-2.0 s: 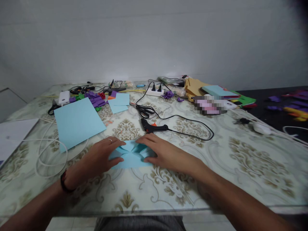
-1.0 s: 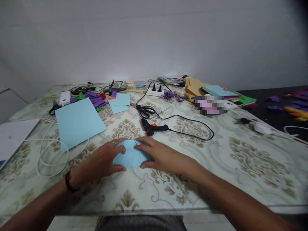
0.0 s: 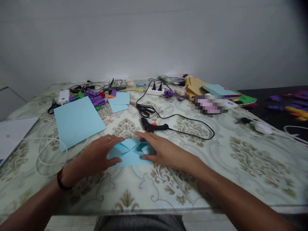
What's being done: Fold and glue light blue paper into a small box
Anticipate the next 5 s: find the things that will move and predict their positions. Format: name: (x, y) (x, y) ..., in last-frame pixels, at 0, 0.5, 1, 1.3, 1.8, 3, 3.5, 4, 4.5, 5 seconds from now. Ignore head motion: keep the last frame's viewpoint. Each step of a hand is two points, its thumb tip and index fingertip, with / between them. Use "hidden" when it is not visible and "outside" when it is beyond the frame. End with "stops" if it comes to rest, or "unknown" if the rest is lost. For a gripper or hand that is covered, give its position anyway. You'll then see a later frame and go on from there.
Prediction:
left hand: (117, 157)/(124, 140) (120, 163)/(126, 142) (121, 165)/(129, 144) (120, 160)/(129, 140) (120, 161)/(122, 146) (119, 162)/(126, 148) (119, 163)/(127, 152) (124, 163)/(131, 141) (122, 160)/(126, 145) (120, 165)/(130, 152)
right hand: (144, 158)/(133, 133) (141, 161)/(135, 141) (140, 169)/(131, 141) (142, 162)/(132, 134) (141, 163)/(133, 136) (141, 165)/(137, 152) (140, 167)/(137, 151) (139, 166)/(131, 139) (141, 164)/(137, 146) (140, 167)/(135, 152)

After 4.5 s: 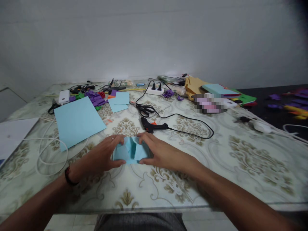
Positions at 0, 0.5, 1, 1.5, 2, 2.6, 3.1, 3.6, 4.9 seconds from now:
folded light blue paper: (131, 150) (131, 151) (131, 152) (131, 152) (130, 153) (130, 154) (129, 158) (128, 157) (127, 143)
left hand: (122, 160)/(126, 144) (120, 164)/(130, 151) (123, 165)/(132, 160) (124, 165)/(135, 154) (128, 166)/(134, 141) (129, 166)/(134, 151) (125, 164)/(129, 155) (123, 156)/(131, 143) (121, 143)/(118, 134)
right hand: (141, 163)/(137, 145) (140, 166)/(135, 151) (141, 166)/(135, 160) (140, 165)/(134, 159) (140, 165)/(134, 157) (140, 164)/(134, 159) (139, 168)/(132, 165) (139, 164)/(133, 162) (135, 143)/(135, 151)

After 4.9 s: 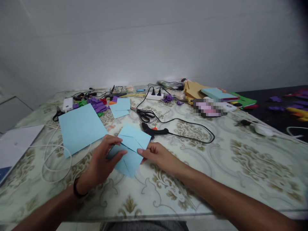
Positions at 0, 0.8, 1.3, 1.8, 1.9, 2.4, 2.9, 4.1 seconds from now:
folded light blue paper: (129, 150) (133, 161) (133, 161) (138, 150) (138, 148) (136, 150) (136, 155) (128, 153)
left hand: (123, 149)/(120, 141) (133, 161)/(132, 164) (133, 158)/(131, 163) (132, 164)/(128, 140) (130, 158)/(124, 134) (127, 156)/(125, 152) (131, 154)/(122, 141) (127, 148)/(124, 160)
right hand: (136, 150)/(137, 157) (135, 163)/(136, 165) (134, 161)/(135, 164) (143, 141)/(147, 157) (144, 141)/(147, 156) (141, 145)/(143, 157) (136, 160)/(135, 160) (136, 159)/(147, 160)

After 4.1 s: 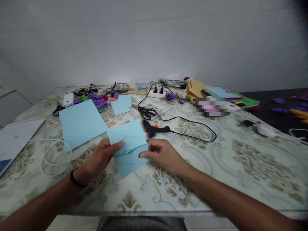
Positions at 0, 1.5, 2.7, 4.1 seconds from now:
folded light blue paper: (128, 148) (133, 156) (133, 162) (132, 154)
left hand: (128, 143)/(125, 155) (133, 157)/(132, 158) (132, 154)/(127, 162) (128, 149)/(125, 151)
right hand: (137, 155)/(148, 156) (136, 157)/(138, 160) (137, 152)/(140, 159) (136, 157)/(141, 164)

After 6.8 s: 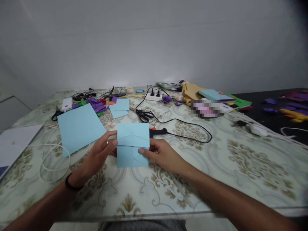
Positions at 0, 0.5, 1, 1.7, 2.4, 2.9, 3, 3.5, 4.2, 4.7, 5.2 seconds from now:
folded light blue paper: (133, 145) (132, 145) (131, 145) (130, 147) (131, 146) (130, 145) (130, 145) (130, 147) (131, 153) (131, 151) (131, 149)
left hand: (118, 141)/(119, 137) (124, 152)/(127, 142) (125, 161)/(130, 139) (125, 161)/(127, 153) (122, 150)/(116, 153) (122, 145)/(117, 129) (123, 147)/(121, 138) (122, 148)/(123, 148) (118, 144)/(122, 147) (121, 147)/(122, 150) (125, 154)/(122, 155)
right hand: (138, 150)/(139, 153) (140, 148)/(140, 132) (139, 153)/(138, 140) (137, 156)/(141, 154) (138, 149)/(145, 149) (140, 147)/(141, 125) (140, 148)/(140, 125) (138, 148)/(138, 147) (136, 157)/(137, 147) (138, 154)/(140, 152) (139, 151)/(141, 146)

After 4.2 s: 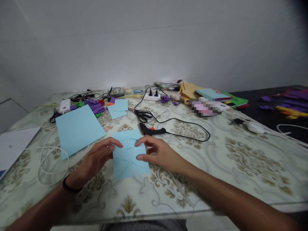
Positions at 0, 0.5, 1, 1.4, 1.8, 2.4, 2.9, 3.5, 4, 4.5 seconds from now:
folded light blue paper: (130, 153) (130, 151) (130, 150) (131, 150) (130, 154) (129, 149) (130, 150) (131, 149) stops
left hand: (117, 145)/(121, 148) (120, 148)/(121, 151) (124, 154)/(121, 156) (120, 150)/(122, 151) (120, 151)/(121, 155) (123, 154)/(126, 155) (122, 152)/(123, 153) (122, 157)/(124, 149) (120, 152)/(123, 139) (119, 150)/(120, 133)
right hand: (135, 158)/(135, 148) (137, 155)/(139, 152) (137, 152)/(140, 146) (138, 150)/(139, 130) (138, 151)/(138, 131) (135, 150)/(143, 152) (137, 149)/(140, 152) (138, 147)/(143, 152) (140, 151)/(136, 146) (141, 150)/(142, 158)

